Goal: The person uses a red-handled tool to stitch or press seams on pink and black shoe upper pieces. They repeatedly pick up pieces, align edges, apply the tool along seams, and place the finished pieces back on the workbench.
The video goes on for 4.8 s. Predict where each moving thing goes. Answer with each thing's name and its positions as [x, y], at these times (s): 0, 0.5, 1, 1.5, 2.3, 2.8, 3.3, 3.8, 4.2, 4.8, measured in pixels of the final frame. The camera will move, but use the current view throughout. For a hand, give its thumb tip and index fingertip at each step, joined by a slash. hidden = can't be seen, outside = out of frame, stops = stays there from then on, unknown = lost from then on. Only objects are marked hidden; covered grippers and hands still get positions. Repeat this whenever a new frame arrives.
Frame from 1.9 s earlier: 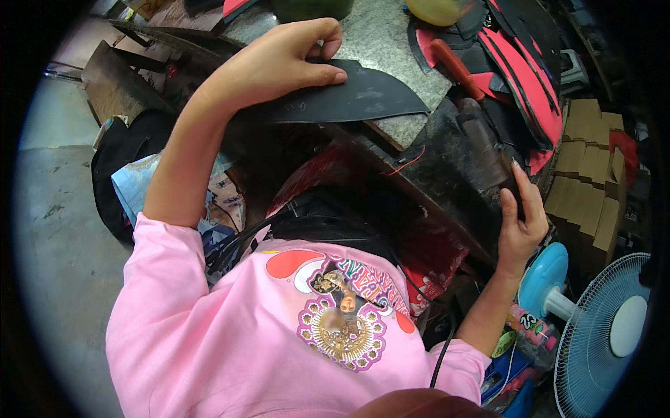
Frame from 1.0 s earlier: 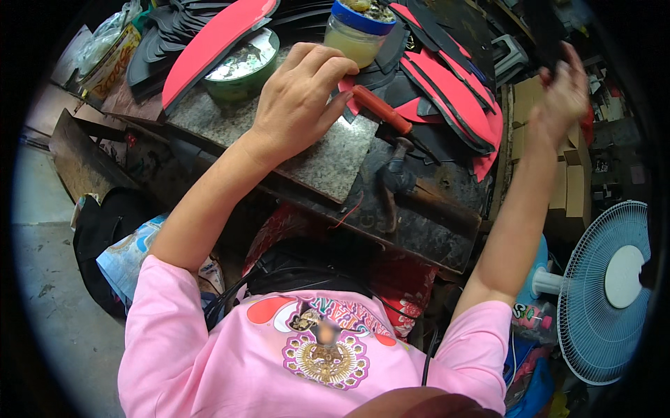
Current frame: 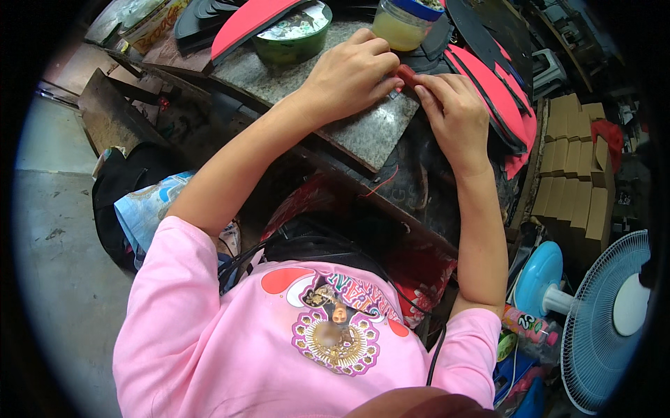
pink and black shoe upper piece: hidden hidden hidden hidden hidden hidden [494, 95] [471, 102] [441, 69] [391, 120]
pink and black shoe upper piece: [490, 94] [490, 94] [490, 94] [490, 94] [490, 94] [486, 86] [530, 57] [531, 88] [500, 120] [465, 98]
left hand: [400, 83]/[390, 68] [398, 74]/[386, 62] [399, 66]/[386, 54] [399, 64]/[386, 52] [395, 66]/[382, 53] [395, 65]/[384, 53] [432, 80]/[445, 66] [472, 122]/[483, 95] [441, 81]/[433, 74] [352, 109]/[347, 95]
right hand: [419, 88]/[420, 79] [416, 81]/[420, 76] [460, 88]/[465, 82] [454, 87]/[459, 82] [469, 86]/[473, 77] [466, 105]/[491, 82] [529, 83]/[533, 74] [548, 96]/[516, 69] [476, 81]/[454, 58] [465, 140]/[469, 119]

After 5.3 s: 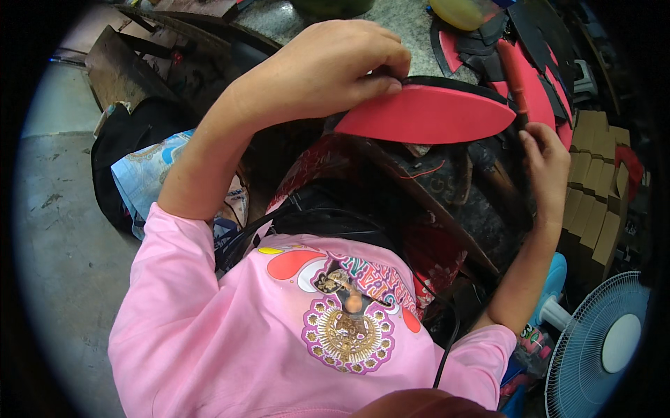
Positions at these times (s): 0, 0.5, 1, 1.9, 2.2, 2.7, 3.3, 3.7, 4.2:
pink and black shoe upper piece: [427, 112] [447, 120] [437, 121] [424, 122] [423, 118] [417, 117] [414, 115] stops
red-handled tool: [515, 84] [522, 55] [511, 48] [501, 49] [494, 43] [484, 36] [480, 36] [482, 40] [480, 44]
left hand: [395, 84]/[395, 69] [420, 88]/[419, 70] [410, 96]/[414, 83] [388, 106]/[388, 100] [390, 100]/[388, 93] [382, 105]/[379, 95] [378, 106]/[372, 96] [369, 106]/[364, 99] [375, 109]/[367, 99]
right hand: [523, 133]/[524, 128] [454, 70]/[452, 57] [460, 65]/[462, 61] [440, 74]/[449, 69] [432, 70]/[441, 60] [422, 67]/[436, 61] [420, 63]/[432, 58] [415, 67]/[427, 62] [405, 74]/[417, 66]

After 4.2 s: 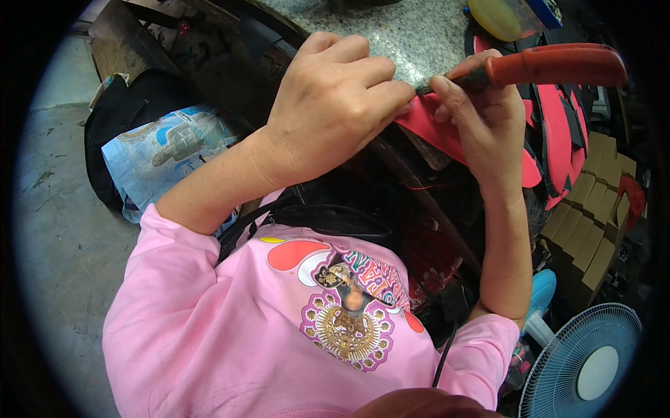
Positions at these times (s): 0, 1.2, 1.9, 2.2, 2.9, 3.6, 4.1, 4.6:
pink and black shoe upper piece: [434, 125] [505, 135] [481, 128] [472, 138] [459, 144] [459, 153] [444, 159] [447, 141]
red-handled tool: [529, 68] [503, 82] stops
left hand: [398, 110]/[392, 99] [497, 26]/[508, 13] [511, 63]/[506, 61] [483, 69]/[479, 69] [507, 76]/[499, 63] [512, 77]/[505, 64] [510, 77]/[494, 80] [476, 115]/[471, 99]
right hand: [437, 78]/[451, 72] [617, 145]/[559, 99] [532, 85]/[522, 85] [516, 87]/[510, 95] [501, 91]/[500, 105] [494, 90]/[489, 99] [476, 102]/[480, 103] [536, 81]/[524, 73]

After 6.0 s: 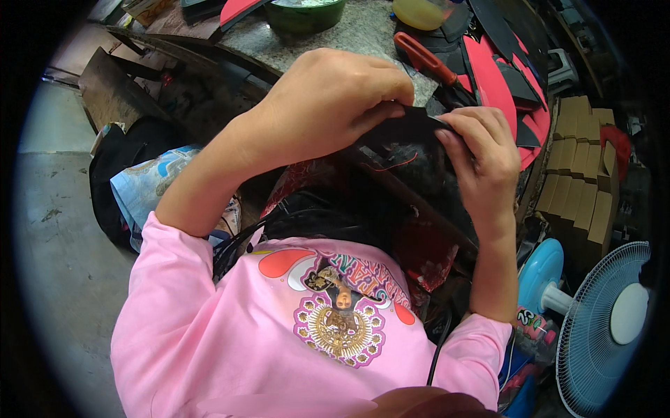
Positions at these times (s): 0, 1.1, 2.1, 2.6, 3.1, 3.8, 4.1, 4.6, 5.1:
pink and black shoe upper piece: [382, 138] [355, 109] [324, 100] [371, 110] hidden [487, 10] [497, 24] [504, 15] [517, 23]
hammer with wooden handle: hidden [481, 135] [475, 106] [476, 165] stops
left hand: [389, 107]/[395, 95] [364, 79]/[364, 60] [314, 65]/[324, 45] [344, 75]/[358, 60] [399, 53]/[426, 29] [414, 87]/[429, 46] unknown
right hand: [437, 131]/[446, 114] [498, 175]/[510, 156] [488, 150]/[491, 118] [488, 179]/[504, 153] unknown

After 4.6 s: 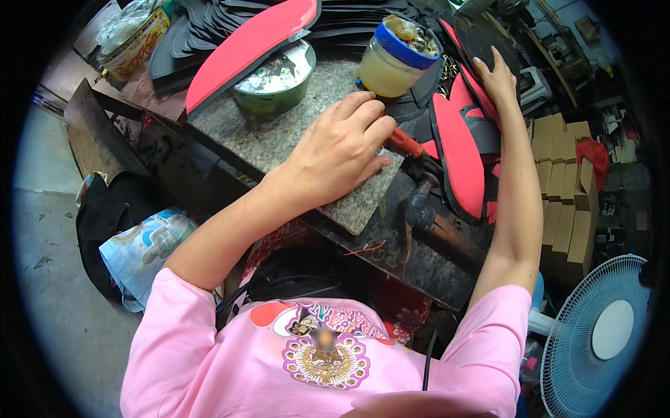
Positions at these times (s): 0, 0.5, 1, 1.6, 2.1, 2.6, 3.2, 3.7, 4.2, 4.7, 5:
pink and black shoe upper piece: [476, 52] [487, 63] stops
left hand: [382, 159]/[392, 120] [386, 157]/[396, 113] [386, 145]/[392, 98] [387, 145]/[392, 97] [387, 147]/[393, 100] [387, 146]/[391, 99] [385, 140]/[385, 96] [376, 143]/[374, 91] [376, 138]/[376, 88] [388, 144]/[386, 101] [390, 152]/[394, 109]
right hand: [472, 58]/[491, 45] [505, 248]/[543, 226] [468, 266]/[494, 253] [469, 269]/[473, 258] [469, 271]/[469, 260] [470, 271]/[469, 261] [465, 270]/[464, 258] [455, 275]/[452, 265] [450, 279]/[465, 274] [467, 281]/[469, 272] [468, 283]/[470, 272]

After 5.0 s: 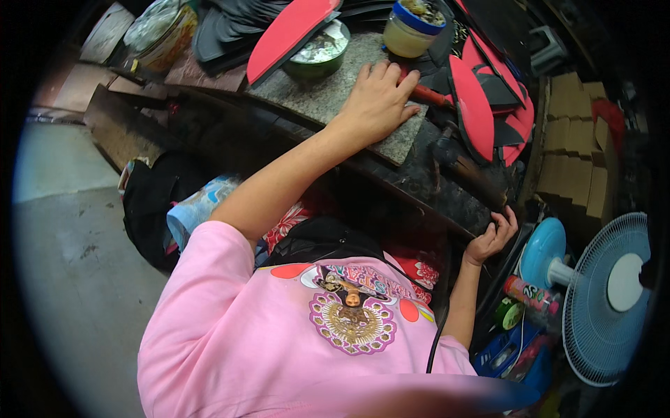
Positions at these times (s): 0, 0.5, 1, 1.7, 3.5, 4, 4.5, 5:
pink and black shoe upper piece: [472, 108] [472, 108] [472, 108] [472, 108] [530, 202] [493, 221] [492, 216] [484, 219]
left hand: [416, 107]/[416, 72] [413, 106]/[418, 74] [411, 104]/[415, 71] [409, 95]/[410, 59] [485, 198]/[506, 192] [496, 213]/[494, 204] [497, 211]/[502, 201] [496, 208]/[498, 200]
right hand: [493, 223]/[494, 213] [490, 223]/[493, 212] [491, 219]/[493, 210] [490, 210]/[496, 203] [555, 258]/[535, 205] [503, 223]/[508, 202] [496, 220]/[510, 200] [490, 223]/[503, 203]

